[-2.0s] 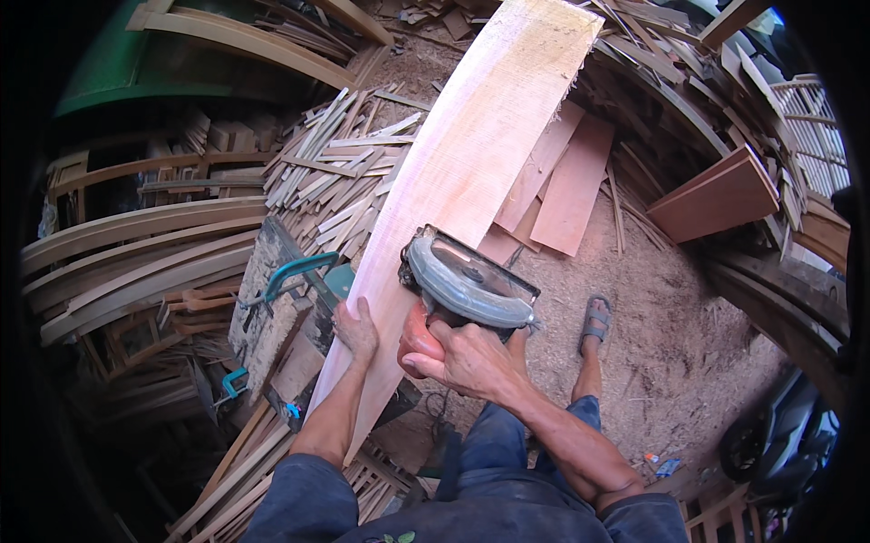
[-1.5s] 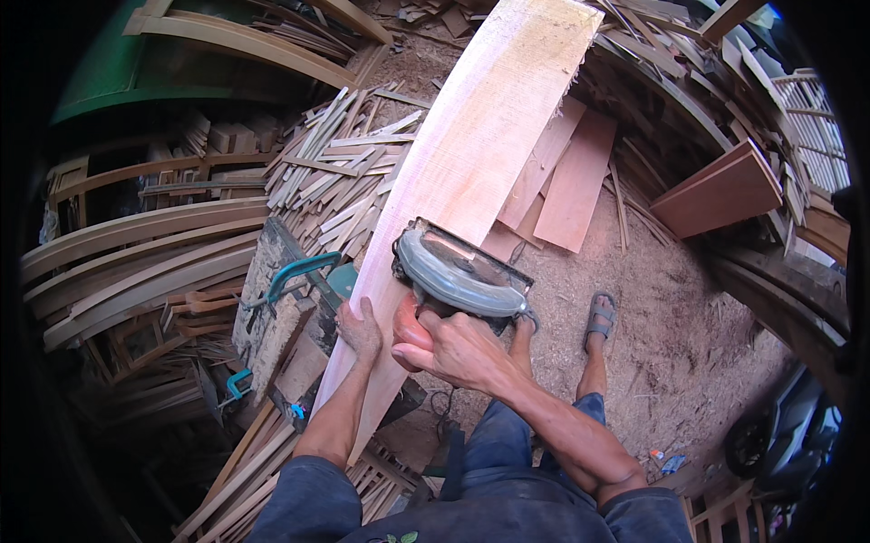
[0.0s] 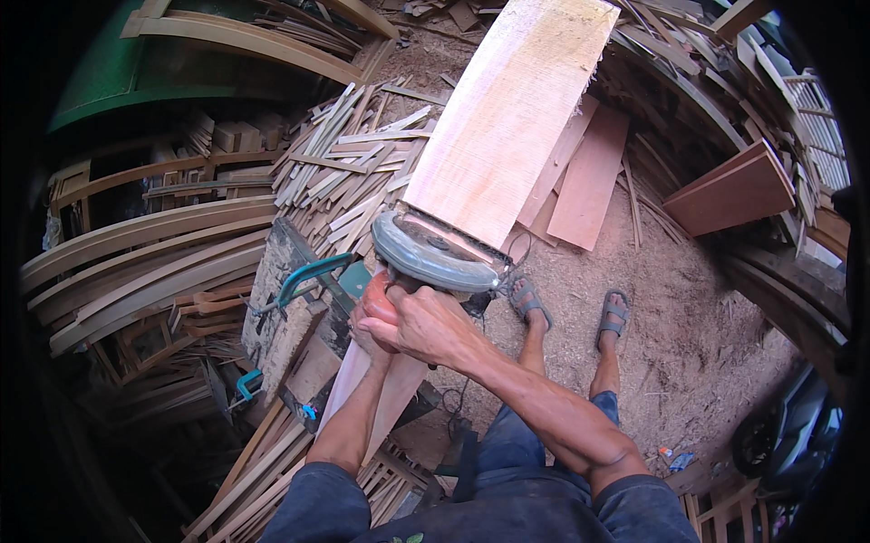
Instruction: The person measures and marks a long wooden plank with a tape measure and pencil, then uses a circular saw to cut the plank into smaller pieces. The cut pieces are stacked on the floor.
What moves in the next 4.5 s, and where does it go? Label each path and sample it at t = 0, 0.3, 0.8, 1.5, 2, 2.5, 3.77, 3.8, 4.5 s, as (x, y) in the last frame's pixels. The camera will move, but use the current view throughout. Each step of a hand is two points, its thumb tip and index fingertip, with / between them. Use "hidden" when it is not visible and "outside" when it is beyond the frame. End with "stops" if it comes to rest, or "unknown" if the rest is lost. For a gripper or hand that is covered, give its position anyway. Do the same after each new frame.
circular saw with red handle: (428, 265) (423, 259) (409, 251) (450, 284) (697, 461) (693, 477) (649, 426) (646, 427) (561, 376)
wide pinkish wooden board: (453, 213) (453, 209) (452, 202) (385, 338) (418, 316) (299, 362) (450, 285) (451, 287) (451, 253)
left hand: (391, 310)/(366, 304) (392, 310)/(364, 302) (398, 310)/(362, 299) (395, 298)/(371, 293) (412, 275)/(387, 265) (246, 324)/(246, 301) (390, 409)/(405, 394) (392, 407)/(406, 391) (372, 337)/(351, 356)
right hand: (365, 323)/(406, 309) (356, 316)/(398, 301) (341, 302)/(385, 295) (407, 345)/(446, 325) (703, 481)/(695, 445) (711, 495)/(711, 444) (662, 437)/(653, 395) (658, 439)/(651, 395) (556, 405)/(567, 389)

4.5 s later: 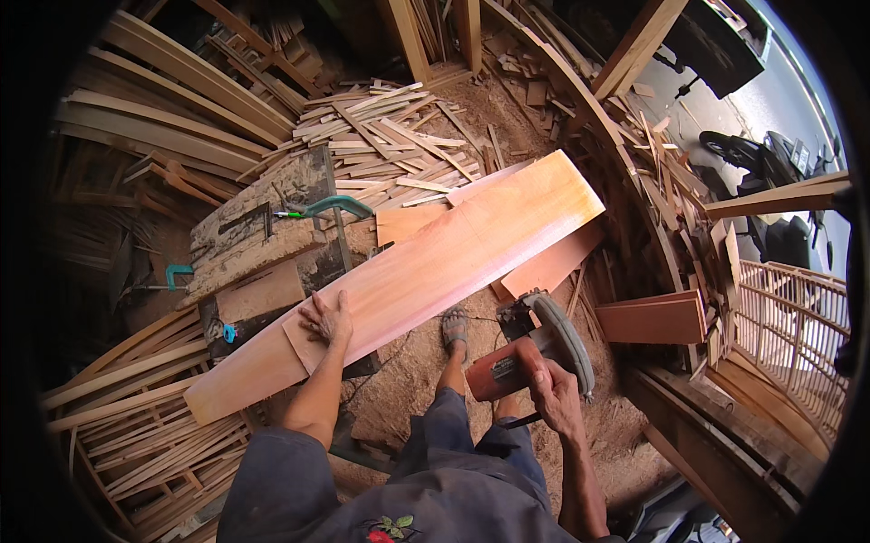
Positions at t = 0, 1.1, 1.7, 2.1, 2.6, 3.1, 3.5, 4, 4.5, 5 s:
circular saw with red handle: (534, 356) (537, 297) (539, 299) (544, 296) (549, 289) (548, 280) (555, 272) (561, 262) (563, 250) (569, 241)
wide pinkish wooden board: (442, 258) (442, 251) (439, 249) (440, 244) (438, 241) (435, 238) (439, 230) (446, 227) (452, 227) (454, 226)
right hand: (533, 369)/(528, 371) (457, 339)/(475, 340) (461, 344)/(478, 341) (463, 340)/(476, 340) (459, 334)/(472, 332) (453, 327)/(467, 323) (447, 315)/(461, 314) (442, 301)/(458, 303) (434, 287)/(452, 293) (429, 273)/(447, 283)

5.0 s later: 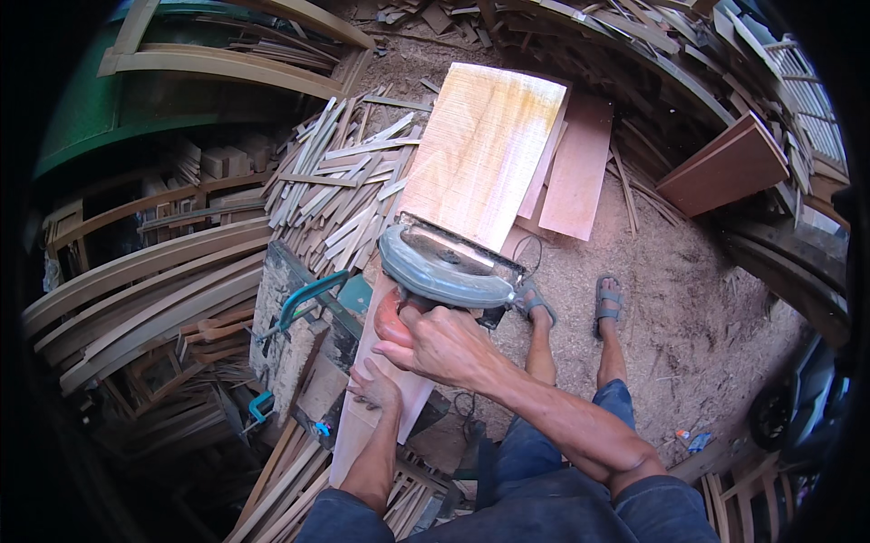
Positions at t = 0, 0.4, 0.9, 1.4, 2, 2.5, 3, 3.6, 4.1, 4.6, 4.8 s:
circular saw with red handle: (439, 276) (430, 271) (415, 267) (392, 260) (466, 266) (689, 285) (680, 295) stops
wide pinkish wooden board: (443, 213) (444, 211) (445, 209) (427, 263) (406, 327) (378, 332) (385, 332) (413, 331) (715, 234) (723, 186) (729, 175)
right hand: (379, 348)/(421, 330) (368, 343)/(412, 325) (356, 335)/(402, 319) (341, 319)/(389, 310) (465, 326)/(474, 297) (686, 274)/(681, 279) (653, 306)/(659, 301) (480, 294)/(486, 303) unknown

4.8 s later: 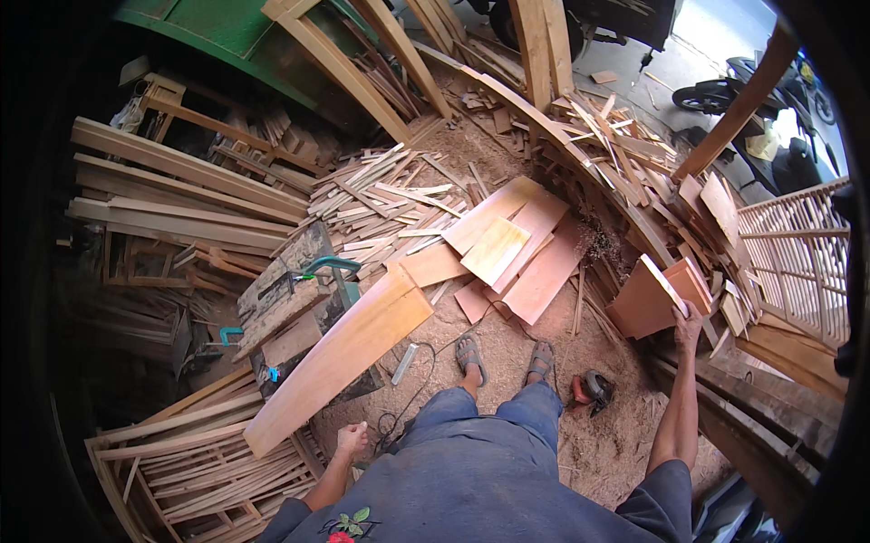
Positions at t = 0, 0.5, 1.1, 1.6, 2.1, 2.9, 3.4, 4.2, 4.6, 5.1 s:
long wooden plank with yellowish end: (340, 356) (340, 356) (296, 396) (293, 396) (341, 339) (372, 391) (392, 378) stops
blue tape measure: (273, 373) (273, 373) (273, 373) (273, 373) (273, 373) (273, 373) (277, 372) (305, 371) (323, 392) (336, 387)
green and white pen: (304, 277) (304, 277) (304, 277) (304, 277) (304, 277) (304, 277) (304, 277) (323, 356) (442, 296) (458, 313)
left hand: (366, 423)/(365, 428) (403, 441)/(409, 446) (341, 410)/(350, 414) (316, 396)/(323, 398) (287, 346)/(294, 351) (352, 415)/(355, 413) (294, 378)/(281, 369) (325, 364)/(335, 372) (341, 390)/(333, 392) (351, 387)/(341, 388)
right hand: (673, 308)/(677, 302) (572, 297)/(573, 301) (459, 290)/(476, 289) (461, 275)/(469, 280) (450, 282)/(455, 293) (494, 306)/(499, 311) (330, 294)/(334, 292) (321, 369)/(328, 368) (438, 304)/(441, 312) (445, 319)/(447, 326)

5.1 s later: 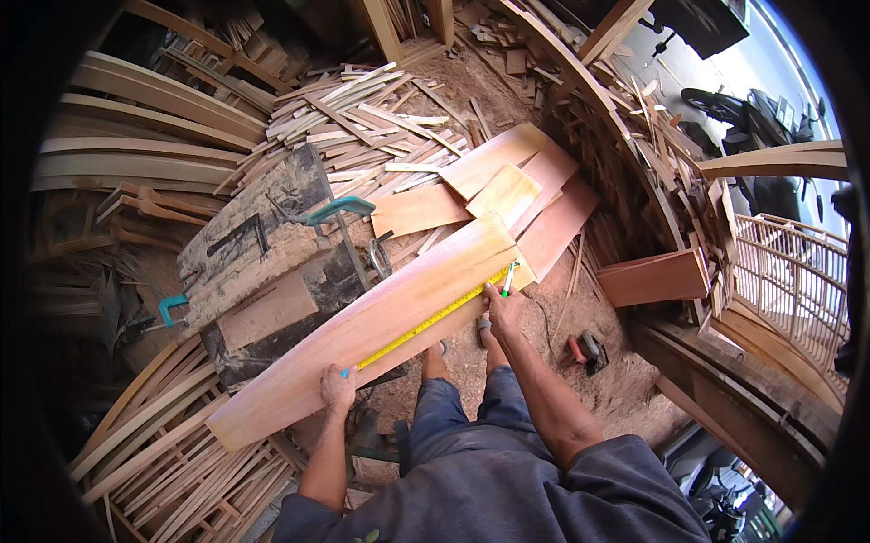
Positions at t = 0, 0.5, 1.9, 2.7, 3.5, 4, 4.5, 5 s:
blue tape measure: (343, 375) (344, 371) (286, 404) (288, 407) (289, 406) (288, 407) (278, 425) (257, 437)
green and white pen: (508, 278) (497, 274) (553, 278) (555, 256) (350, 354) (354, 353) (394, 349) (316, 403)
left hand: (355, 368)/(339, 370) (355, 366)/(339, 367) (301, 403)/(284, 401) (301, 403)/(284, 402) (306, 398)/(289, 396) (305, 397)/(289, 395) (296, 419)/(285, 420) (271, 431)/(262, 432)
right hand: (488, 283)/(490, 292) (479, 281)/(482, 288) (562, 261)/(546, 277) (547, 247)/(546, 245) (343, 371)/(345, 363) (348, 364)/(349, 358) (387, 361)/(385, 342) (317, 402)/(309, 398)

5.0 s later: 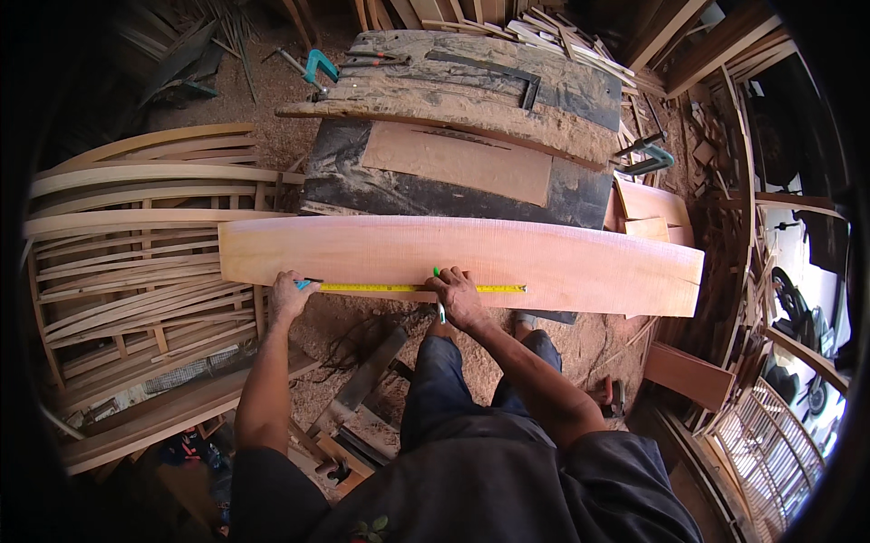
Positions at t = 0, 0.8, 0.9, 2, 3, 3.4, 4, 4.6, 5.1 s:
blue tape measure: (300, 285) (302, 273) (302, 273) (262, 270) (273, 265) (276, 264) (268, 269) (397, 188) (371, 195)
green and white pen: (439, 293) (450, 287) (450, 287) (466, 283) (309, 244) (310, 244) (367, 201) (574, 103) (391, 209)
black metal try square: (496, 68) (496, 68) (496, 68) (496, 68) (496, 68) (496, 68) (496, 68) (531, 71) (416, 231)
left hand: (316, 288)/(300, 282) (316, 278)/(300, 271) (316, 277)/(300, 270) (274, 272)/(261, 266) (279, 264)/(267, 258) (284, 262)/(269, 256) (277, 270)/(263, 262) (421, 197)/(393, 178) (395, 219)/(400, 210)
right hand: (440, 293)/(431, 282) (447, 288)/(443, 277) (447, 287)/(443, 277) (460, 281)/(457, 275) (297, 259)/(300, 253) (301, 257)/(302, 254) (346, 197)/(347, 190) (557, 103)/(563, 106) (383, 221)/(380, 213)

